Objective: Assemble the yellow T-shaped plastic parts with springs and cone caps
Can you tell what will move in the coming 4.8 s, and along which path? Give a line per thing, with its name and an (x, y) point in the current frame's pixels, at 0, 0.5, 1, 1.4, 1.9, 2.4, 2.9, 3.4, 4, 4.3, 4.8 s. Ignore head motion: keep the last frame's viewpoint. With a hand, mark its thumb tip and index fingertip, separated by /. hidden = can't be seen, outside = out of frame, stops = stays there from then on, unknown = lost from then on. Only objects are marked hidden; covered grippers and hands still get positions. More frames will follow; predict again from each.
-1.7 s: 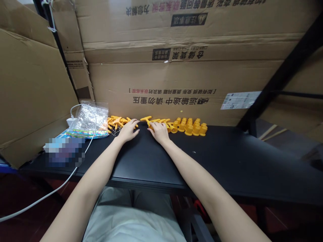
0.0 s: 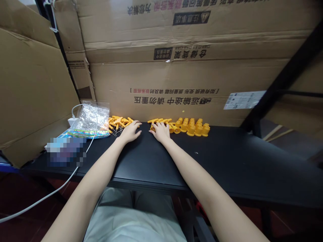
yellow cone cap: hidden hidden hidden (182, 117) (170, 118) (168, 120) (167, 120) (167, 121) (166, 120) (164, 121) (164, 122)
yellow T-shaped part with spring: hidden hidden hidden hidden hidden hidden (133, 121) (136, 131) (135, 130) (135, 131) (138, 131)
left hand: (140, 131)/(143, 124) (140, 131)/(143, 125) (141, 132)/(143, 125) (137, 129)/(139, 126) (129, 129)/(130, 128) (129, 131)/(133, 129) (132, 123)/(133, 121) (138, 126)/(137, 127) (137, 125)/(136, 127) (138, 128)/(138, 128) (139, 132)/(139, 131)
right hand: (150, 129)/(151, 125) (174, 120)/(176, 118) (173, 123)/(172, 124) (176, 119)/(176, 115) (169, 122)/(169, 114) (167, 123)/(166, 117) (167, 123)/(165, 117) (166, 123)/(165, 117) (165, 123)/(165, 116) (164, 124)/(163, 118) (164, 125)/(161, 119)

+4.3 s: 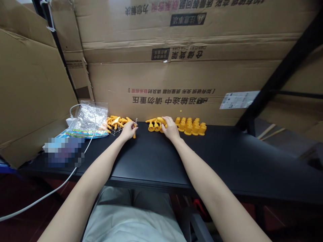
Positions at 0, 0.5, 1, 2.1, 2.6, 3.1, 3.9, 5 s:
yellow cone cap: (162, 121) (162, 122) (155, 124) (148, 127) stops
yellow T-shaped part with spring: (134, 130) (136, 130) (131, 123) (135, 127) stops
left hand: (137, 128)/(137, 127) (137, 131)/(137, 131) (130, 124)/(131, 123) (133, 128)/(135, 126) (134, 128)/(135, 125) (135, 128)/(136, 126) stops
right hand: (162, 123)/(160, 118) (161, 124)/(159, 118) (155, 127)/(153, 122) (148, 129)/(145, 125) (148, 130)/(147, 123) (148, 120)/(151, 131) (149, 120)/(151, 132) (148, 124)/(149, 129)

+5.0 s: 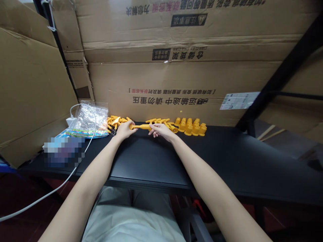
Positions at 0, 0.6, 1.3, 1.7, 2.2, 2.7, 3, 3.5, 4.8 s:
yellow cone cap: (147, 126) (147, 126) (147, 126) (148, 126) (163, 119) (171, 124) stops
yellow T-shaped part with spring: (134, 127) (133, 126) (134, 126) (134, 126) (151, 117) (163, 120) (164, 119) (166, 119) (168, 120)
left hand: (136, 129)/(135, 126) (136, 129)/(134, 126) (138, 129)/(135, 125) (138, 129)/(135, 125) (139, 130)/(139, 123) (139, 132)/(140, 130) (139, 132)/(140, 131) (141, 135)/(141, 133) (152, 129)/(152, 125)
right hand: (148, 124)/(149, 129) (147, 127)/(147, 125) (148, 122)/(151, 130) (149, 121)/(148, 127) (165, 116)/(164, 118) (169, 127)/(171, 121) (168, 125)/(169, 121) (169, 124)/(171, 121) (179, 122)/(181, 115)

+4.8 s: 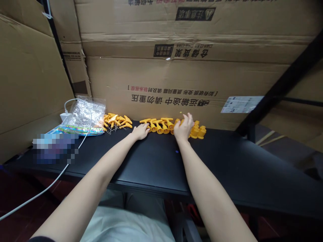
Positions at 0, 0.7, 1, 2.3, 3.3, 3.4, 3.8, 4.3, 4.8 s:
yellow cone cap: hidden (192, 128) (181, 117) (142, 128) (145, 125) stops
yellow T-shaped part with spring: hidden hidden hidden (122, 121) (123, 123) (123, 123) (127, 127) stops
left hand: (150, 129)/(150, 124) (127, 128)/(129, 122) (115, 131)/(122, 122) (119, 123)/(122, 119) (122, 124)/(124, 120) (123, 124)/(125, 120) (130, 129)/(131, 125) stops
right hand: (178, 123)/(180, 116) (185, 129)/(187, 122) (178, 118)/(178, 110) (143, 131)/(141, 127) (146, 128)/(144, 124) (145, 128)/(142, 124) (144, 127)/(140, 123) (143, 125)/(144, 124) (145, 122)/(146, 130)

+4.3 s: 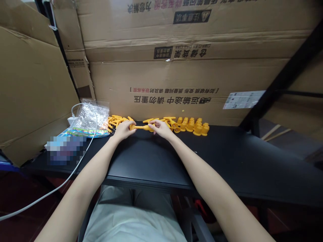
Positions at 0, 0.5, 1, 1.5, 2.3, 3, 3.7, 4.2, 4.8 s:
yellow cone cap: (149, 128) (149, 125) (147, 125) (147, 125) (147, 125) (147, 126) (148, 126) (165, 116) (168, 123)
yellow T-shaped part with spring: (134, 127) (133, 126) (132, 125) (132, 125) (133, 126) (133, 126) (134, 126) (153, 110) (164, 118)
left hand: (135, 129)/(136, 125) (134, 128)/(135, 124) (132, 126)/(133, 123) (133, 127)/(133, 124) (136, 128)/(134, 124) (137, 128)/(135, 125) (136, 129)/(135, 125) (136, 128)/(134, 114) (134, 129)/(135, 117)
right hand: (147, 125)/(148, 124) (150, 122)/(150, 129) (147, 124)/(148, 125) (147, 125)/(148, 123) (148, 127)/(146, 122) (149, 125)/(147, 124) (148, 122)/(148, 127) (160, 116)/(163, 115) (164, 124)/(167, 119)

